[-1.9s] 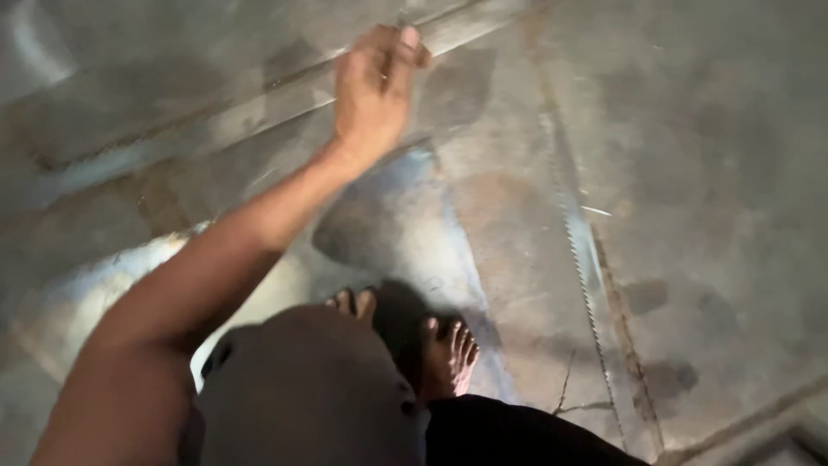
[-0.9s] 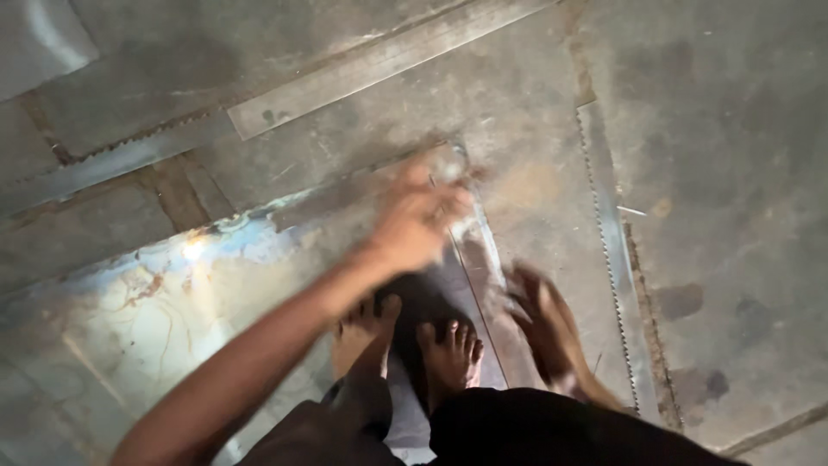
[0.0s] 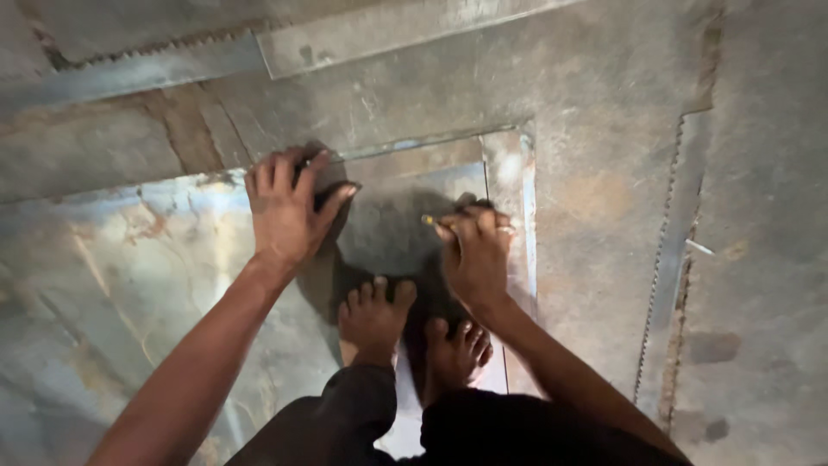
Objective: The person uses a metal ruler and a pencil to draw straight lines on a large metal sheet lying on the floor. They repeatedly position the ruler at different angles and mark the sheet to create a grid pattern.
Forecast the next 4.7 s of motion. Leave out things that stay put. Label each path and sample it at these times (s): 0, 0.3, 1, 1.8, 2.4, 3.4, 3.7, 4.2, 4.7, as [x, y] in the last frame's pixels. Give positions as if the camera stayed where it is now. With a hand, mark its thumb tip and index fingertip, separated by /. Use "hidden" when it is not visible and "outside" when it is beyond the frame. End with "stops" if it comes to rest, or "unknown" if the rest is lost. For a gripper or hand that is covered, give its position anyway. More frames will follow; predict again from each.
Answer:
smaller L-shaped metal square ruler: [512, 252] [502, 249] [509, 235] [517, 265] [517, 270] [512, 274] [508, 269] [505, 264] [506, 259]
thin yellow-tipped scribing blade: [436, 223] [426, 224] [523, 176] [664, 107] stops
white chalk pencil: [505, 229] [487, 235] [483, 229] hidden hidden hidden hidden hidden [674, 176]
left hand: [349, 192]/[323, 156] [346, 189]/[321, 156] [331, 195]/[286, 154] [325, 191]/[289, 153] [318, 192]/[289, 160] [313, 187]/[284, 162] [321, 184]/[295, 158] [316, 185]/[290, 149] [320, 190]/[283, 135]
right hand: [444, 231]/[445, 220] [436, 240]/[441, 226] [460, 257]/[461, 244] [498, 168]/[516, 111] [499, 157]/[513, 113] [502, 165]/[520, 129] [503, 164]/[521, 124] [499, 161]/[517, 126] [600, 155]/[634, 132]

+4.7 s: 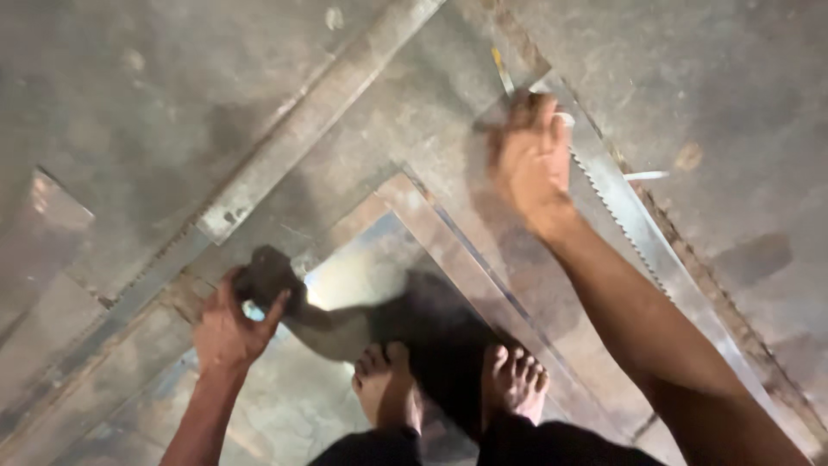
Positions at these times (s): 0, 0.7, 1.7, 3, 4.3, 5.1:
smaller L-shaped metal square ruler: [466, 272] [474, 276] [483, 292] [468, 288] [579, 453] [615, 458]
thin yellow-tipped scribing blade: [503, 73] [491, 165] hidden [590, 405] hidden outside
white chalk pencil: [565, 119] hidden hidden hidden hidden outside
left hand: [285, 294]/[240, 268] [445, 251]/[385, 180] [443, 258]/[395, 196] [426, 251]/[383, 195] [520, 439]/[518, 398] outside
right hand: [489, 142]/[507, 105] [489, 173]/[494, 148] [438, 199]/[412, 171] outside/[612, 414] outside outside

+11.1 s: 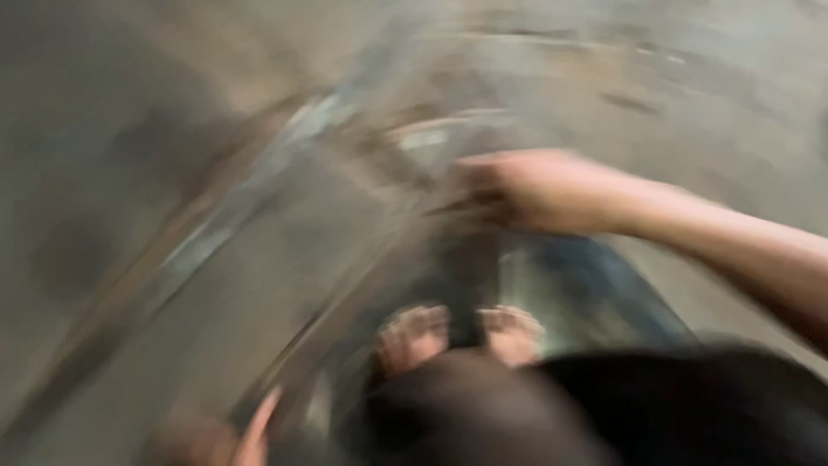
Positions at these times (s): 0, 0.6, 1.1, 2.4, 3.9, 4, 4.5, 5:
smaller L-shaped metal square ruler: [356, 298] [356, 298] [356, 298] [356, 298] [356, 298] [356, 298] [387, 221] [347, 33]
white chalk pencil: hidden hidden [304, 329] [542, 121] hidden hidden hidden [563, 20]
left hand: [284, 388]/[177, 403] [298, 380]/[183, 428] [294, 392]/[185, 440] [434, 341]/[425, 345] [379, 400]/[322, 358] [412, 388]/[372, 340] [444, 343]/[415, 302] [410, 248]/[416, 237]
right hand: [497, 216]/[475, 191] [346, 307]/[343, 302] [335, 378]/[324, 374] [526, 153]/[517, 153] [420, 284]/[425, 287] [479, 206]/[476, 200] [544, 187]/[549, 158] [506, 61]/[513, 17]

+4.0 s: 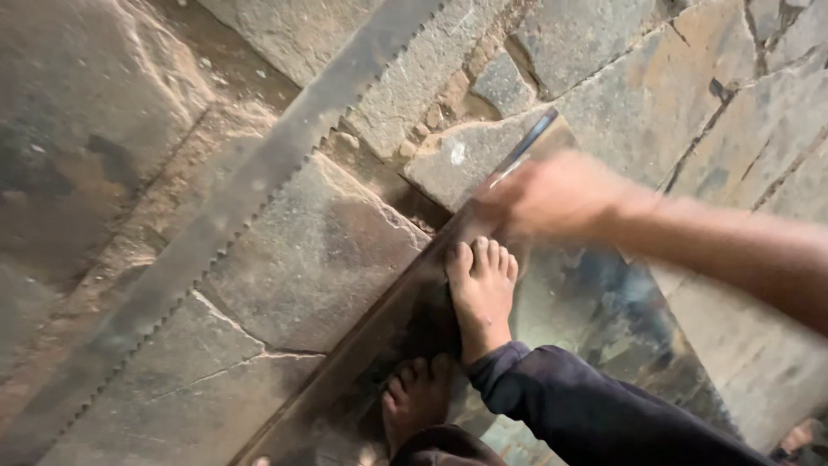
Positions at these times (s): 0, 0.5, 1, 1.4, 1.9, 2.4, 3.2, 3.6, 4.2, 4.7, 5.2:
smaller L-shaped metal square ruler: [401, 298] [404, 286] [398, 102] [363, 128] hidden hidden hidden hidden hidden hidden hidden
white chalk pencil: hidden hidden outside [398, 126] hidden hidden hidden outside hidden hidden outside
left hand: [406, 395]/[370, 374] [441, 347]/[418, 322] [413, 256]/[418, 234] [424, 207]/[440, 190] outside outside outside outside outside outside outside
right hand: [509, 220]/[502, 203] [591, 196]/[607, 161] [602, 31]/outside [394, 231]/[334, 170] [123, 442]/[79, 436] [208, 412]/[195, 424] outside outside outside outside outside

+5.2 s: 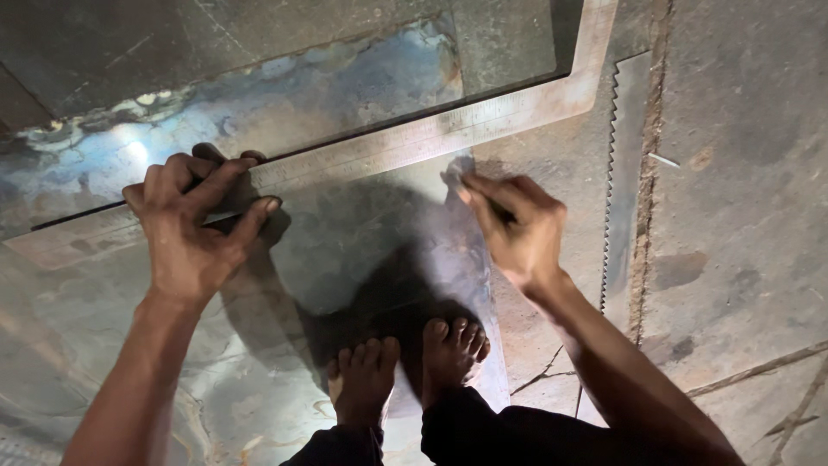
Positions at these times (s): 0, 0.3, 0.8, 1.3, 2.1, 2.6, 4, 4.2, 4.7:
larger L-shaped steel square ruler: [330, 164] [325, 173] [337, 190] [334, 200] [294, 195] [300, 215] [18, 302] outside outside
white chalk pencil: [458, 179] [451, 158] [433, 203] [416, 246] [424, 167] hidden hidden hidden hidden
left hand: [276, 213]/[250, 170] [277, 212]/[248, 171] [273, 213]/[246, 165] [277, 214]/[252, 166] [278, 212]/[251, 165] [246, 214]/[220, 170] outside outside outside
right hand: [475, 187]/[471, 177] [462, 173]/[465, 173] [453, 235]/[449, 227] [425, 259]/[423, 248] [438, 179]/[431, 170] [328, 265]/[332, 218] [329, 179]/[349, 127] [322, 221]/[326, 174] outside

